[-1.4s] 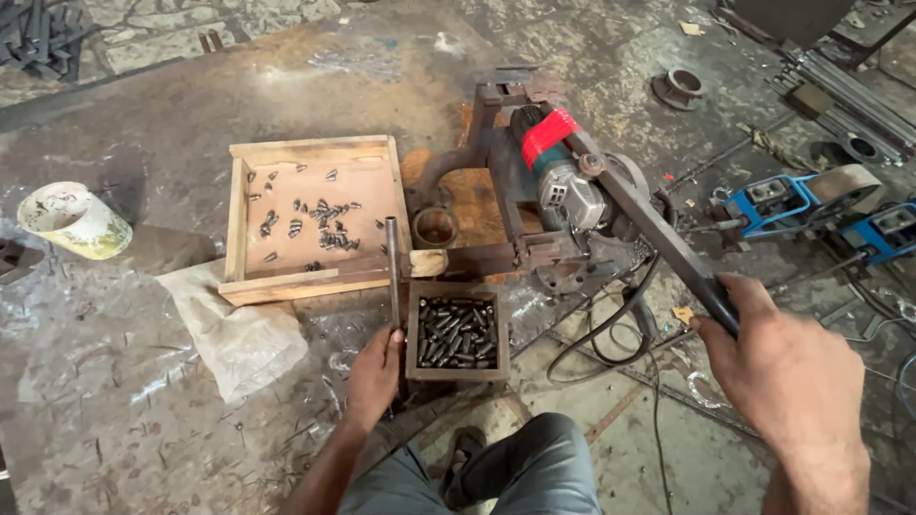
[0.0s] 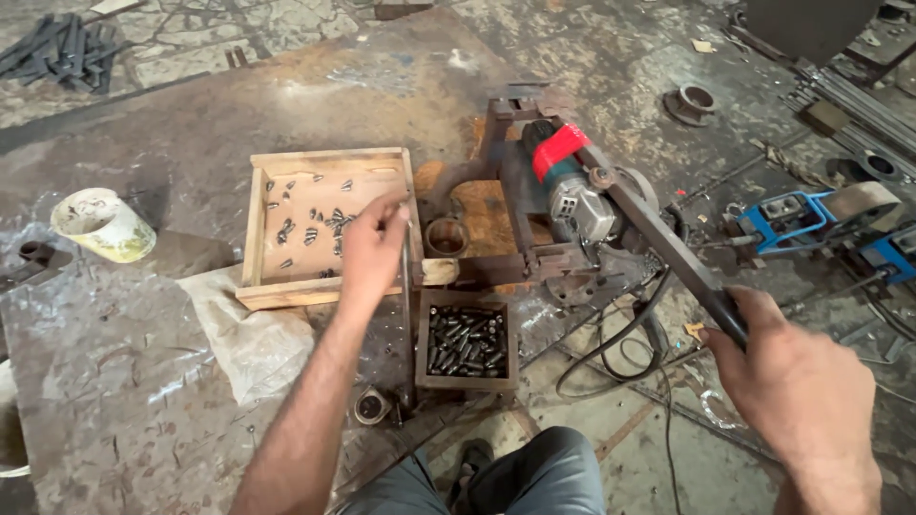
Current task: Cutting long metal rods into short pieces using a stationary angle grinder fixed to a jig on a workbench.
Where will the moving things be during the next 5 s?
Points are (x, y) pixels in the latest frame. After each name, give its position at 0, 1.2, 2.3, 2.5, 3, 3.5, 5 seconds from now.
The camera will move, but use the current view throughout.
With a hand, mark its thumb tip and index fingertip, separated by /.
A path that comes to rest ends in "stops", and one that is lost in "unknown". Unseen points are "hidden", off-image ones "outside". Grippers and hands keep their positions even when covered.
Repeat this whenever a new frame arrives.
long steel rod: (406, 308) (401, 305) (480, 261) (484, 259) (487, 259) (483, 257) (481, 253)
angle grinder with red tape and lever handle: (597, 190) (593, 199) (605, 196) (606, 195) (598, 203) (590, 207) (589, 205)
left hand: (403, 214)/(401, 197) (407, 337)/(396, 331) (474, 269)/(467, 261) (479, 267)/(473, 258) (493, 264)/(471, 264) (492, 262)/(469, 261) (491, 258)/(470, 255)
right hand: (709, 335)/(740, 296) (703, 335)/(733, 297) (711, 324)/(742, 290) (709, 327)/(741, 287) (681, 347)/(710, 312) (656, 352)/(686, 324) (750, 372)/(710, 354)

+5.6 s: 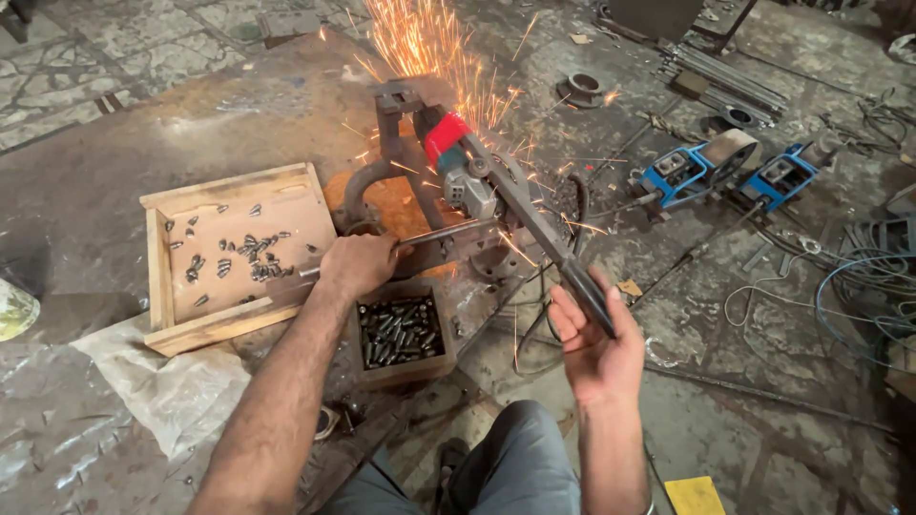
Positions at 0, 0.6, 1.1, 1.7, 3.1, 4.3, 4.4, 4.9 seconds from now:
left hand: (410, 250)/(390, 251) (407, 238)/(391, 241) stops
right hand: (617, 292)/(590, 269) (580, 271)/(567, 240) (545, 272)/(557, 264) (542, 272)/(555, 264) (552, 280)/(559, 273) (553, 281)/(565, 276) (552, 281)/(558, 272) (552, 281)/(557, 274)

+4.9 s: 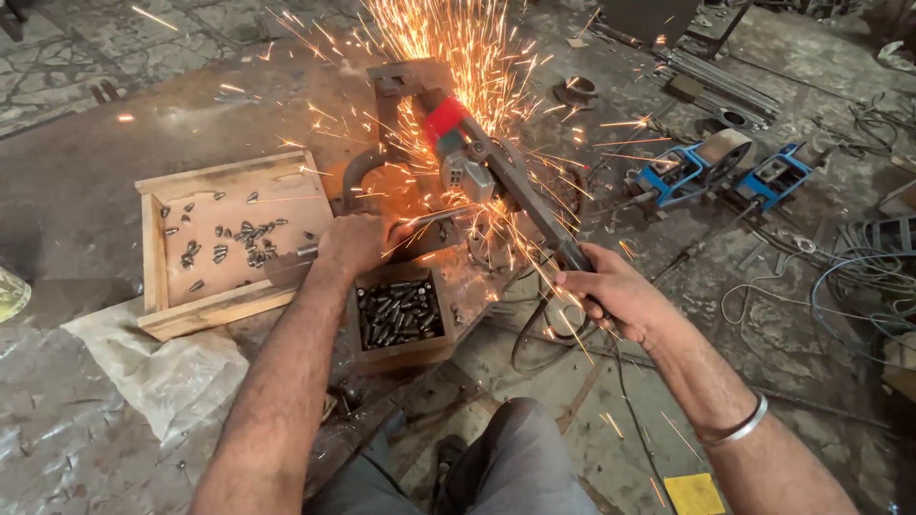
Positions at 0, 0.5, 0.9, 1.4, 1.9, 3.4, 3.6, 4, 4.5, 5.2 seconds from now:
long steel rod: (395, 227) (395, 227) (394, 226) (395, 227) (394, 226) (332, 272) (356, 261) (386, 289) (474, 292) (345, 265)
left hand: (409, 228)/(387, 232) (410, 229)/(387, 234) (409, 229)/(391, 228) (408, 230)/(390, 232) (410, 230)/(396, 227) (334, 261)/(346, 268) (354, 246)/(369, 253) (400, 319)/(412, 314) (475, 293)/(484, 308) (361, 338)/(349, 311)
right hand: (557, 278)/(561, 271) (556, 280)/(561, 272) (555, 280)/(564, 275) (555, 281)/(565, 275) (555, 284)/(559, 270) (617, 203)/(628, 161) (611, 204)/(625, 161) (610, 205)/(624, 164) (606, 204)/(620, 166) (604, 209)/(618, 172)

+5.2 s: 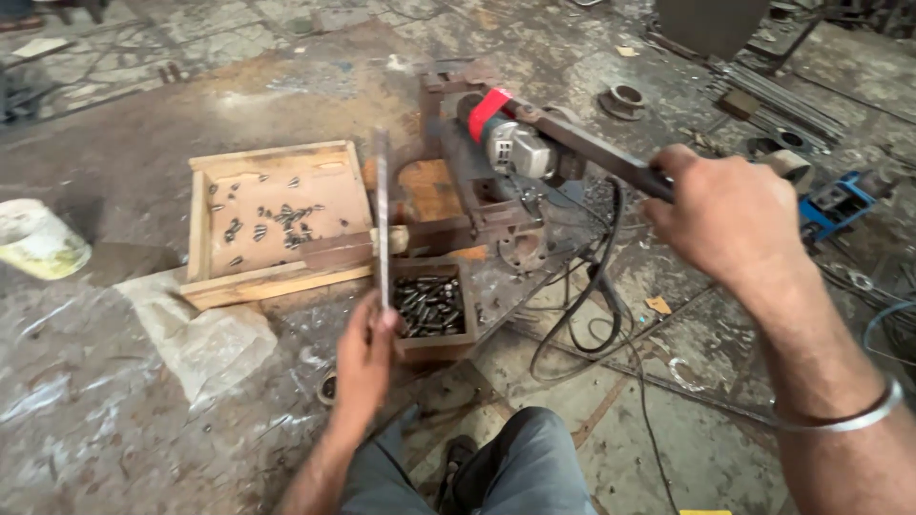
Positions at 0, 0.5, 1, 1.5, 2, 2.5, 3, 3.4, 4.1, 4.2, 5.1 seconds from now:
long steel rod: (384, 243) (361, 274) (367, 290) (367, 290) (367, 290) (373, 287) (369, 287) (370, 283) (395, 246) (410, 248) (433, 221)
left hand: (391, 317)/(382, 291) (376, 310)/(371, 296) (358, 320)/(348, 301) (461, 313)/(462, 294) (402, 223)/(390, 222) (364, 176)/(357, 170) (366, 179)/(359, 173) (354, 224)/(336, 209) (373, 278)/(369, 264) (390, 268)/(385, 252) (429, 225)/(435, 220)

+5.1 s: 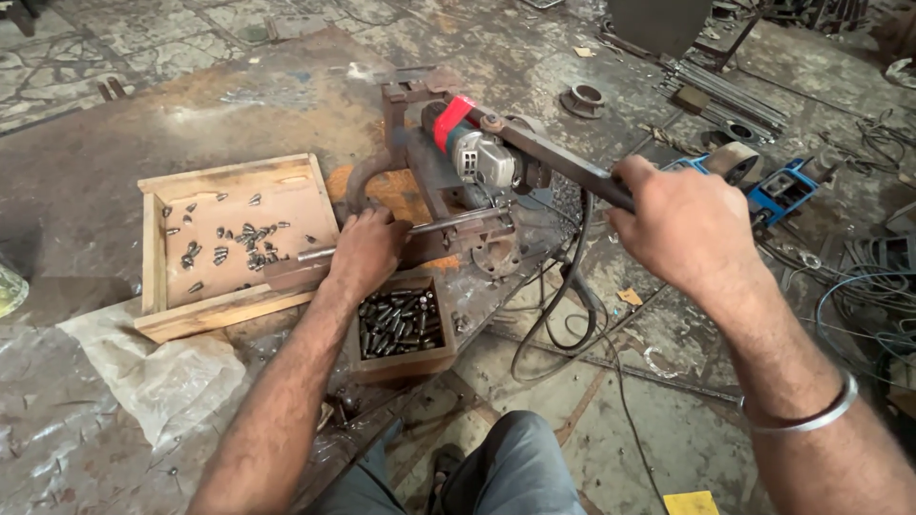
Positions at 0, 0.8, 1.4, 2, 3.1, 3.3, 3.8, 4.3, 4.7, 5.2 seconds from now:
angle grinder with red tape and lever handle: (494, 146) (491, 166) (494, 164) (493, 164) stops
left hand: (402, 237)/(407, 231) (422, 232)/(401, 234) stops
right hand: (614, 211)/(628, 181) (577, 277)/(595, 245) (575, 275)/(591, 244) (573, 274)/(593, 242) (569, 277)/(588, 241) stops

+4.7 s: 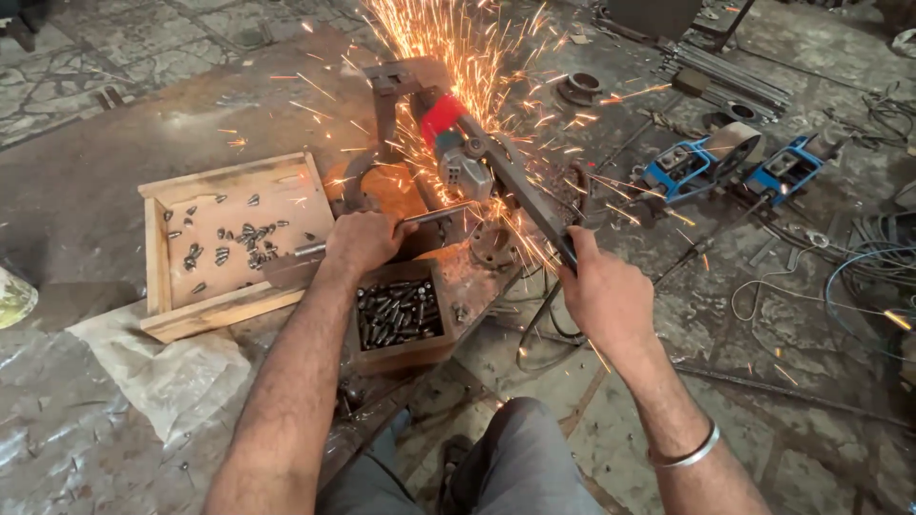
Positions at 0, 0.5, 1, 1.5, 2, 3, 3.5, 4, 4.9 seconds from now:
long steel rod: (399, 225) (398, 224) (399, 224) (399, 225) (399, 226) (401, 232) (376, 238) (330, 307) (357, 318)
angle grinder with red tape and lever handle: (477, 160) (474, 160) (474, 161) (476, 164) (476, 166) (481, 146) (489, 134) stops
left hand: (414, 226)/(391, 231) (414, 225)/(391, 232) (415, 226)/(395, 229) (415, 228)/(394, 231) (415, 229)/(393, 234) (414, 232)/(394, 237) (371, 248)/(366, 230) (322, 291)/(342, 294) (375, 353)/(372, 337)
right hand: (561, 270)/(577, 231) (559, 267)/(576, 230) (558, 270)/(575, 234) (561, 270)/(576, 234) (562, 273)/(577, 237) (600, 213)/(608, 180) (617, 173)/(624, 129) (627, 164)/(638, 118) (625, 177)/(637, 134)

